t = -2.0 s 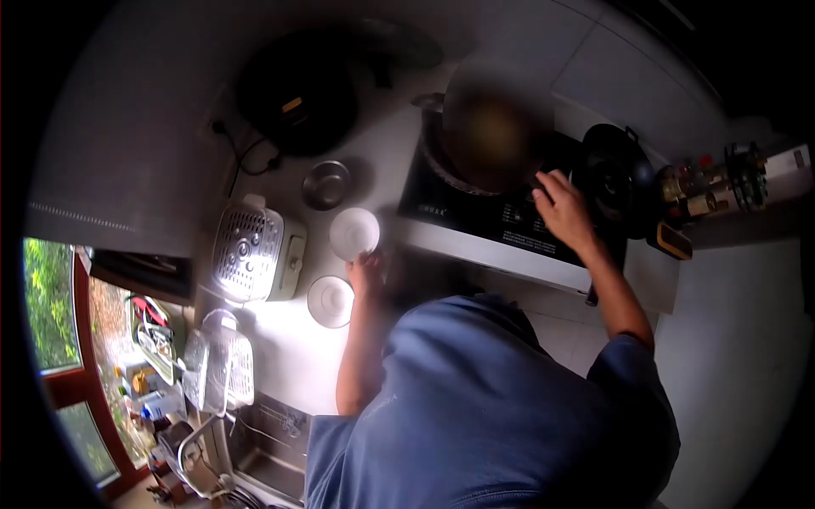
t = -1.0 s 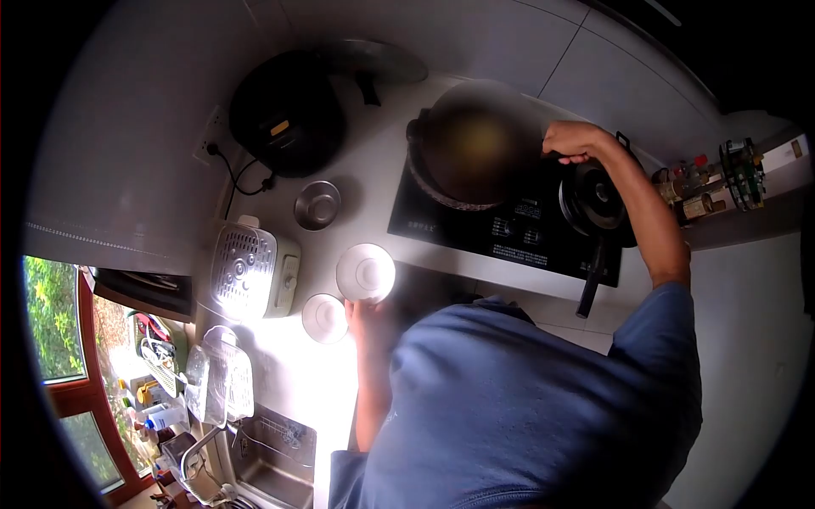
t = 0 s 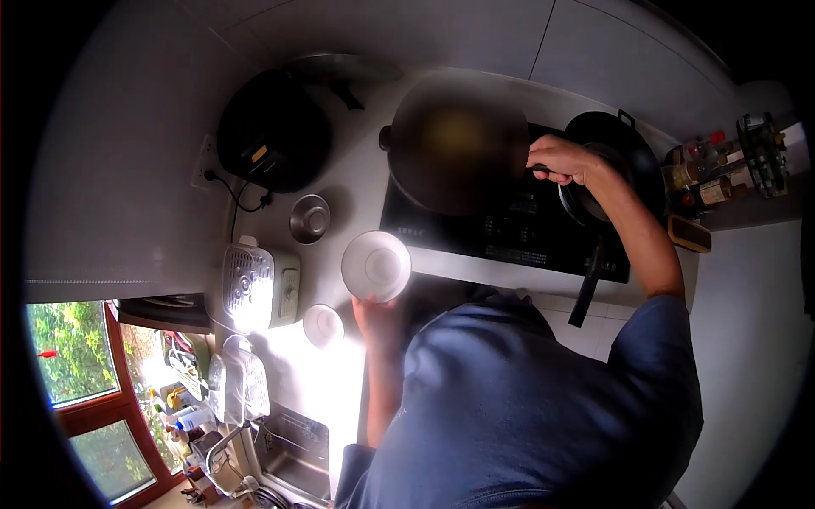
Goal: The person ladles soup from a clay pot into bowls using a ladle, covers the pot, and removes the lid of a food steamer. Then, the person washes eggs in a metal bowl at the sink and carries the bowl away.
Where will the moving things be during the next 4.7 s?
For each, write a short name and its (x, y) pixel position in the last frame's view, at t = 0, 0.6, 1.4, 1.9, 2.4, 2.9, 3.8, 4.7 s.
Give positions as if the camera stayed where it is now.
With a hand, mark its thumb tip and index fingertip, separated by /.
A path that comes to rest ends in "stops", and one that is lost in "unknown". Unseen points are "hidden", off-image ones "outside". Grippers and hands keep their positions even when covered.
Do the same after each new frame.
white ceramic bowl: (376, 266) (356, 280) (345, 277) (351, 274) (354, 272) (355, 263) (365, 220) hidden
steel ladle with black handle: (528, 167) (520, 171) (503, 172) (491, 175) (500, 177) (503, 176) (507, 184) (490, 184)
left hand: (379, 294)/(371, 273) (353, 309)/(347, 287) (341, 305)/(336, 283) (347, 304)/(341, 282) (354, 300)/(354, 290) (344, 290)/(343, 268) (354, 248)/(353, 232) (402, 161)/(393, 157)
right hand: (529, 163)/(537, 170) (514, 158)/(514, 167) (494, 163)/(495, 171) (480, 164)/(479, 169) (495, 166)/(493, 169) (498, 164)/(496, 169) (509, 178)/(501, 168) (530, 207)/(512, 181)

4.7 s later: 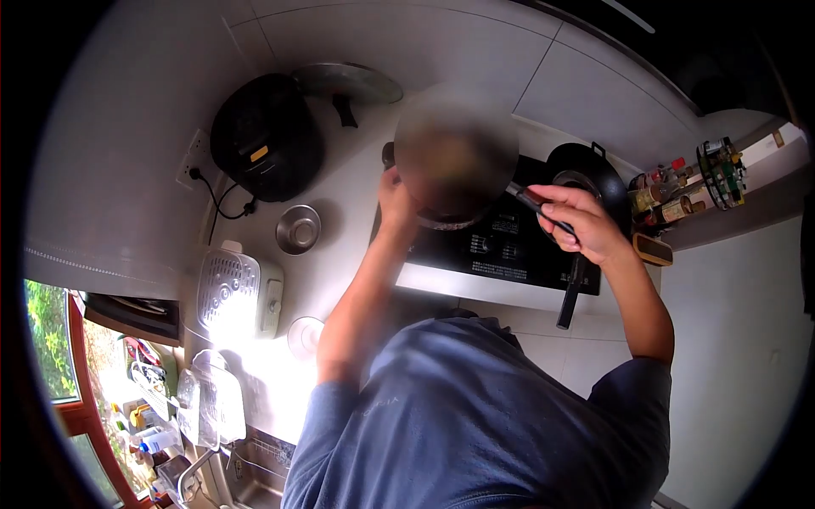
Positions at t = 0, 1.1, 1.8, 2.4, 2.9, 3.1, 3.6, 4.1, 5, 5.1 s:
white ceramic bowl: hidden (391, 178) (372, 204) (389, 194) (413, 180) (415, 181) (422, 177) (406, 190) (387, 203) (387, 202)
steel ladle with black handle: (512, 190) (493, 172) (483, 182) (496, 174) (506, 172) (498, 185) (494, 180) (495, 168) (481, 180) (480, 178)
left hand: (420, 170)/(405, 168) (380, 202)/(378, 193) (363, 230)/(360, 218) (376, 220)/(374, 212) (402, 199)/(398, 195) (409, 194)/(403, 191) (410, 194)/(407, 189) (392, 213)/(389, 204) (374, 227)/(372, 216) (374, 227)/(372, 216)
right hand: (548, 208)/(528, 189) (523, 197)/(516, 183) (497, 185)/(491, 182) (529, 190)/(519, 181) (567, 199)/(549, 187) (556, 217)/(537, 199) (551, 240)/(544, 207) (533, 191)/(521, 183) (500, 190)/(502, 192) (499, 187)/(501, 190)

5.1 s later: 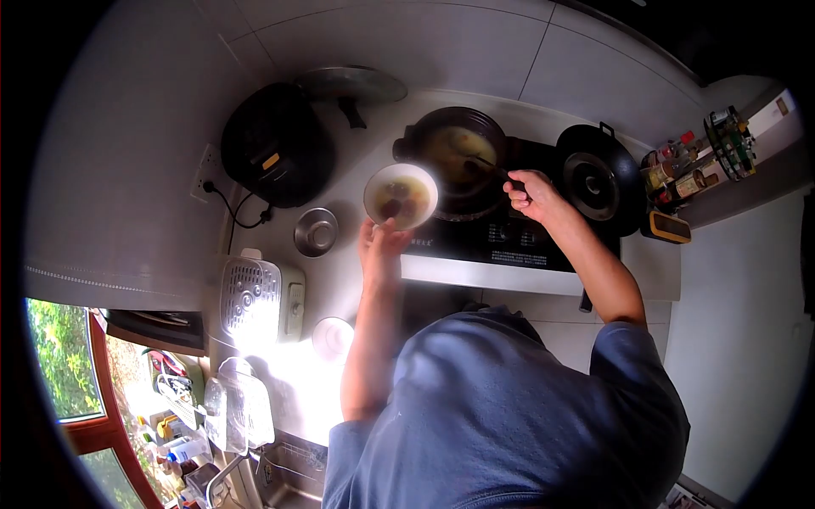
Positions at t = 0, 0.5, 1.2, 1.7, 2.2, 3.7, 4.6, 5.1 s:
white ceramic bowl: (400, 196) (400, 193) (413, 181) (419, 182) (419, 184) (412, 194) (425, 192) (415, 194)
steel ladle with black handle: (490, 165) (496, 163) (492, 166) (485, 177) (494, 160) (504, 159) (488, 185) (475, 188)
left hand: (389, 221)/(387, 212) (389, 217)/(386, 210) (402, 200)/(400, 194) (408, 198)/(406, 192) (406, 204)/(406, 196) (399, 215)/(398, 209) (412, 207)/(410, 198) (401, 213)/(399, 202)
right hand: (511, 173)/(513, 176) (521, 179)/(518, 170) (554, 194)/(535, 179) (541, 227)/(531, 193) (551, 207)/(537, 185) (533, 177)/(526, 169) (549, 223)/(531, 199) (543, 232)/(528, 202)

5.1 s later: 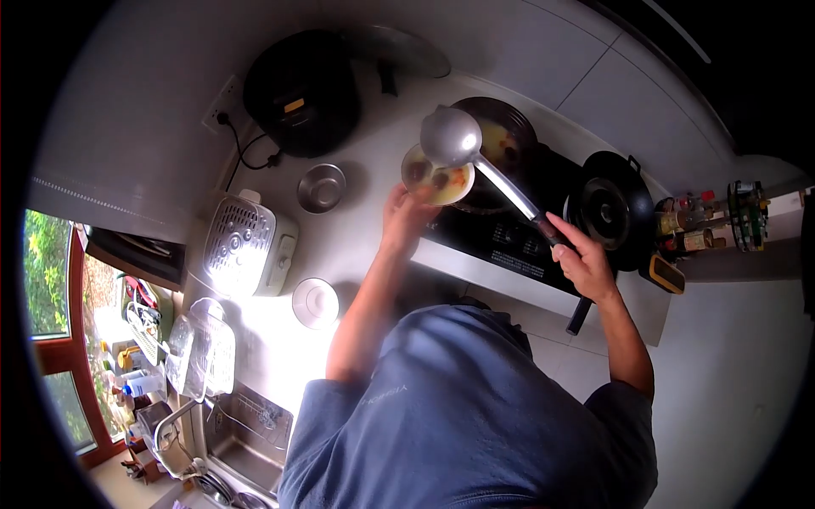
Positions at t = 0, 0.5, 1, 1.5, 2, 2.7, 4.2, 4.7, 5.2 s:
white ceramic bowl: (438, 176) (399, 198) (355, 239) (348, 236) (343, 232) stops
white ceramic bowl: (315, 303) (315, 303) (315, 303) (315, 303) (315, 303) (316, 303) (327, 285) (361, 261) (369, 255)
steel ladle with black handle: (504, 186) (526, 170) (519, 164) (523, 163) (523, 161) hidden (531, 152) (529, 157) (522, 165)
left hand: (420, 191)/(419, 179) (386, 220)/(384, 207) (353, 259)/(350, 249) (345, 259)/(344, 250) (344, 254)/(344, 248) (320, 313)/(324, 313) (335, 303)/(323, 290) (355, 277)/(355, 265) (364, 270)/(365, 257)
right hand: (560, 249)/(553, 215) (565, 206)/(552, 188) (557, 193)/(547, 180) (556, 195)/(551, 180) (556, 186)/(549, 175) (583, 167)/(566, 151) (569, 156)/(557, 156) (554, 167)/(545, 156) (552, 181)/(543, 173)

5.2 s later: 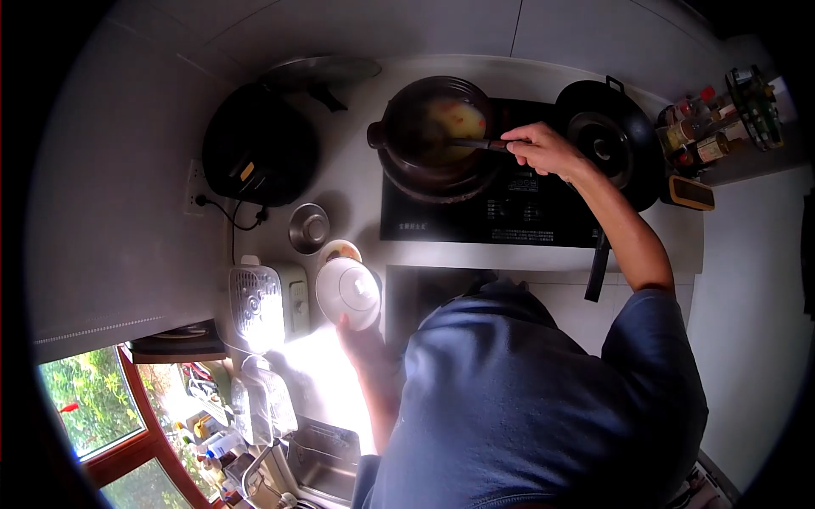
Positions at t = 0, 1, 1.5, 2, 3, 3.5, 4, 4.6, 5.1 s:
white ceramic bowl: (348, 294) (353, 293) (365, 240) (382, 168) (378, 162) (361, 193) (354, 197) (366, 190) (380, 175)
steel ladle with black handle: (474, 143) (467, 138) (475, 141) (481, 128) (464, 131) (484, 154) (478, 130) (472, 142) (486, 135)
left hand: (343, 313)/(348, 294) (346, 314)/(348, 294) (346, 263)/(351, 238) (362, 186)/(367, 184) (360, 184)/(365, 185) (346, 217)/(348, 221) (339, 222)/(342, 223) (349, 215)/(352, 217) (361, 195)/(366, 199)
right hand: (511, 148)/(502, 140) (504, 147)/(498, 141) (522, 152)/(514, 145) (560, 141)/(541, 133) (539, 186)/(531, 158) (511, 160)/(509, 154) (503, 144)/(506, 132) (513, 170)/(510, 148) (563, 172)/(548, 144)

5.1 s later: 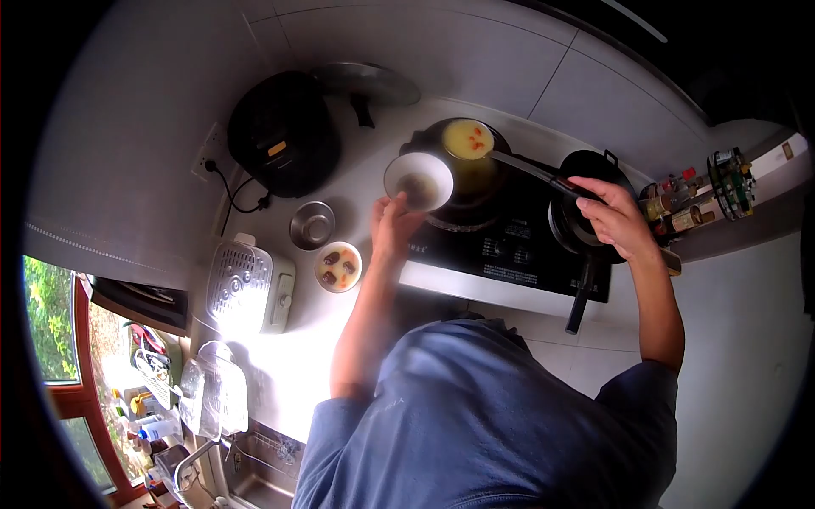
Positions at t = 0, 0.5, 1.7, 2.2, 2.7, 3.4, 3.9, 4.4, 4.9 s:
white ceramic bowl: (418, 183) (424, 176) (395, 200) (383, 207) (395, 197) (426, 187) (426, 186) (422, 191) (405, 201)
steel ladle with black handle: (527, 167) (502, 181) (508, 180) (486, 179) (502, 179) (511, 187) (499, 187) (515, 176) (508, 182)
left hand: (401, 194)/(399, 201) (410, 184)/(409, 189) (378, 216)/(378, 221) (367, 225)/(368, 224) (377, 215)/(377, 217) (409, 196)/(409, 201) (409, 196)/(410, 202) (402, 203)/(405, 207) (386, 217)/(388, 220)
right hand: (581, 202)/(570, 183) (553, 228)/(547, 198) (524, 196)/(526, 187) (501, 193)/(501, 182) (530, 203)/(527, 188) (573, 223)/(560, 200) (554, 248)/(549, 213) (555, 221)/(552, 199) (521, 202)/(523, 188)

